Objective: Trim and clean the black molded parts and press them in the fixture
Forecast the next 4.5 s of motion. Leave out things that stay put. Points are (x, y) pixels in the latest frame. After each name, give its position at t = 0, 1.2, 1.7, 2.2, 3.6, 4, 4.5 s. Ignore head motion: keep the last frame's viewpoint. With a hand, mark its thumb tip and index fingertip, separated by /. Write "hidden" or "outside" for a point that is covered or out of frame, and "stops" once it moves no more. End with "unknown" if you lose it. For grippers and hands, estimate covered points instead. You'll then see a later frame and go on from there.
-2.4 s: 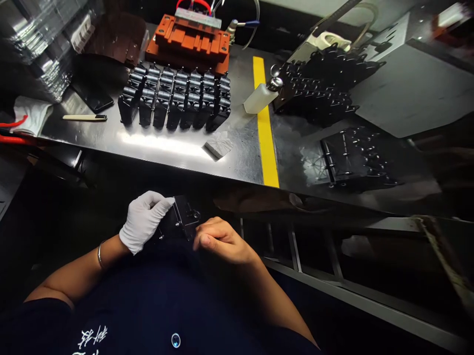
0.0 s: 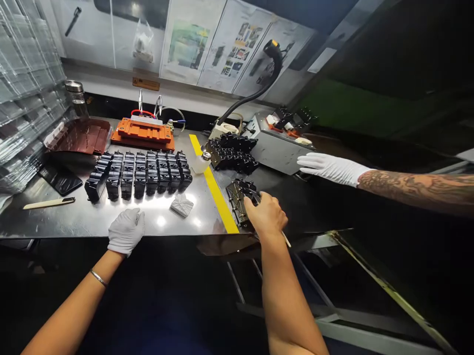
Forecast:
black molded plastic part: (243, 200) (140, 259) (142, 256) (143, 260) (131, 251) (143, 258) (141, 259)
thin trimming knife: (281, 235) hidden hidden (182, 253) (199, 208) (184, 234) (182, 228)
folded gray wiping cloth: (181, 206) (210, 152) (211, 155) (153, 234) (182, 209) stops
left hand: (142, 214)/(140, 211) (133, 244)/(155, 252) (133, 242)/(158, 256) (134, 242)/(155, 249) (127, 239)/(139, 236) (141, 261)/(137, 240) (141, 257)/(137, 238)
right hand: (241, 198)/(250, 195) (208, 159)/(212, 153) (207, 159)/(210, 152) (155, 239)/(155, 223) (187, 207)/(192, 200) (164, 226)/(167, 231) (161, 222)/(166, 228)

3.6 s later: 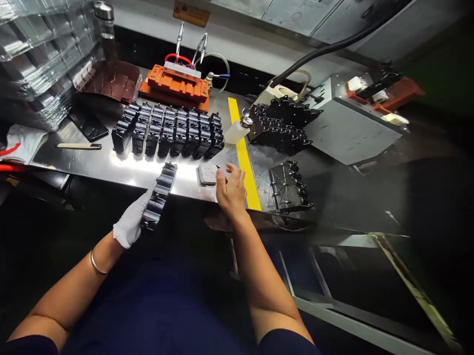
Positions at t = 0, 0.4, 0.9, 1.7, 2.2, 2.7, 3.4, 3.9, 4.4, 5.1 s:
black molded plastic part: (159, 196) (167, 208) (166, 208) (166, 207) (166, 207) (166, 207) (173, 232) (154, 206) (154, 215) (153, 230)
thin trimming knife: (230, 176) (208, 197) (207, 192) (208, 204) (207, 208) (206, 214) (204, 219) (200, 225) (181, 245) (184, 233)
left hand: (153, 189)/(162, 190) (162, 211)/(159, 194) (163, 208)/(160, 193) (163, 208)/(162, 195) (163, 208)/(161, 195) (163, 208)/(161, 194) (158, 238)/(170, 220) (153, 222)/(153, 220) unknown
right hand: (217, 172)/(223, 166) (189, 186)/(190, 192) (185, 182)/(190, 189) (186, 199)/(189, 204) (188, 201)/(189, 207) (188, 204)/(189, 211) (184, 219)/(185, 216) (193, 212)/(190, 207) (172, 236)/(168, 237) (175, 229)/(172, 229)

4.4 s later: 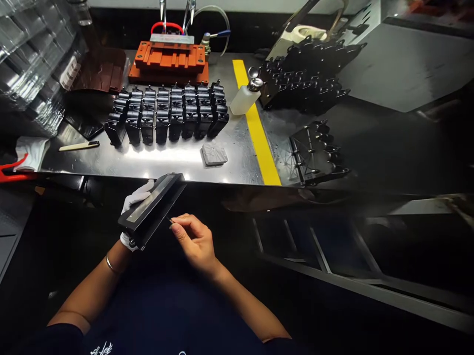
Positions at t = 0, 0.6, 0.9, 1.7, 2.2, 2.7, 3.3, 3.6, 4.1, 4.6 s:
black molded plastic part: (154, 205) (152, 220) (151, 219) (143, 193) (128, 192) (108, 192) (144, 205) (152, 202) (160, 239) (155, 250)
thin trimming knife: (185, 232) (189, 220) (186, 219) (191, 221) (183, 214) (195, 218) (197, 210) (190, 240) (219, 202) (218, 199)
right hand: (175, 224)/(172, 225) (178, 216)/(176, 216) (175, 216)/(173, 216) (170, 213)/(178, 193) (172, 212)/(171, 212) (188, 214)/(186, 216) (187, 210)/(183, 208) (177, 241)/(173, 242) (200, 196)/(198, 195) (196, 218)/(194, 215)

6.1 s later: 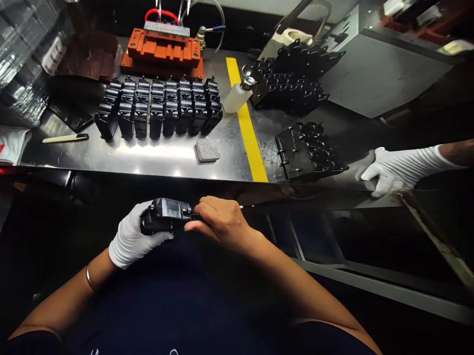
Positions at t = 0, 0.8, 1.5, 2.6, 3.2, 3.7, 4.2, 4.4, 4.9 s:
black molded plastic part: (167, 215) (167, 220) (167, 229) (166, 236) (170, 230) (139, 202) (150, 211) stops
thin trimming knife: (220, 210) (210, 215) (212, 229) (208, 220) (191, 212) (180, 208) (188, 210) (192, 204) (193, 214)
left hand: (168, 233)/(157, 204) (160, 230)/(155, 210) (156, 234)/(159, 221) (162, 237)/(169, 216) (159, 239)/(163, 213) (142, 205)/(143, 194) (147, 209)/(153, 202) (149, 214)/(155, 209) (144, 212)/(151, 207)
right hand: (183, 227)/(202, 222) (198, 215)/(196, 223) (197, 242)/(211, 241) (184, 257)/(200, 234) (181, 244)/(182, 231) (176, 200)/(170, 201) (179, 207)/(176, 207) (185, 201)/(186, 207) (183, 215)/(181, 217)

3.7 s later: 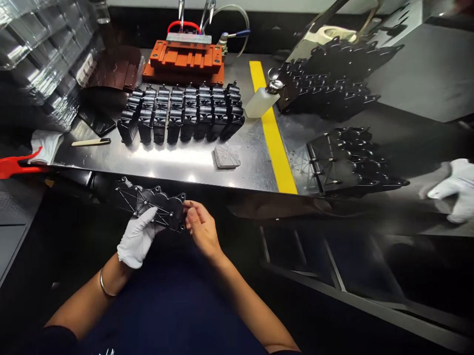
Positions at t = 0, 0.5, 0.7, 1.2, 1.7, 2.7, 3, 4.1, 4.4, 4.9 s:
black molded plastic part: (153, 205) (163, 216) (165, 220) (162, 217) (159, 223) (160, 224) (175, 233) (166, 221) (164, 219) (168, 223)
thin trimming knife: (194, 215) (202, 218) (206, 211) (208, 222) (203, 258) (220, 233) (235, 226) (218, 233) (214, 234) (217, 224)
left hand: (155, 208)/(157, 198) (159, 213)/(166, 206) (161, 218)/(168, 213) (157, 216)/(164, 211) (159, 237)/(168, 210) (157, 214)/(173, 218) (165, 224)/(170, 229) (165, 230)/(173, 212) (166, 226)/(175, 213) (166, 221)/(174, 212)
right hand: (190, 207)/(183, 206) (193, 214)/(190, 214) (200, 208)/(200, 214) (197, 222)/(195, 224) (193, 290)/(201, 265) (205, 243)/(207, 233) (210, 236)/(209, 207) (195, 244)/(197, 234) (186, 252)/(206, 248) (188, 237)/(202, 234)

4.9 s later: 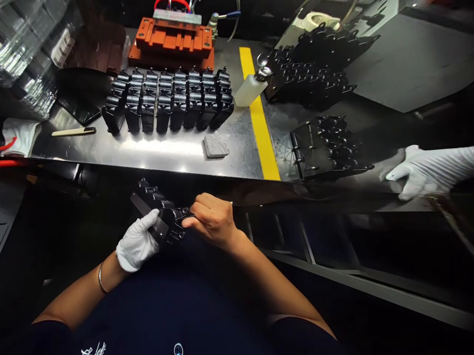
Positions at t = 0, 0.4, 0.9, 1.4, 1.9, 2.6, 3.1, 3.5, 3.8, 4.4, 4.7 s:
black molded plastic part: (161, 213) (159, 212) (164, 214) (152, 203) (154, 206) (151, 204) (130, 196) (126, 198) (134, 201) stops
thin trimming knife: (209, 211) (212, 201) (208, 239) (194, 210) (193, 210) (190, 208) (185, 213) (187, 214) (199, 204) (198, 217) (202, 220)
left hand: (159, 211)/(167, 202) (153, 208)/(160, 200) (155, 208)/(162, 205) (156, 208)/(160, 204) (150, 208)/(152, 200) (152, 208)/(157, 203) (149, 205)/(138, 182) (154, 211)/(146, 199) (156, 213)/(149, 197) (154, 209)/(153, 210) (156, 210)/(154, 211)
right hand: (181, 225)/(194, 221) (191, 204)/(192, 208) (203, 233)/(204, 246) (180, 203)/(174, 210) (188, 211)/(178, 211) (182, 204)/(172, 203) (179, 210)/(169, 215) (179, 211)/(174, 223) (190, 200)/(190, 196) (184, 212)/(177, 215) (179, 212)/(176, 219)

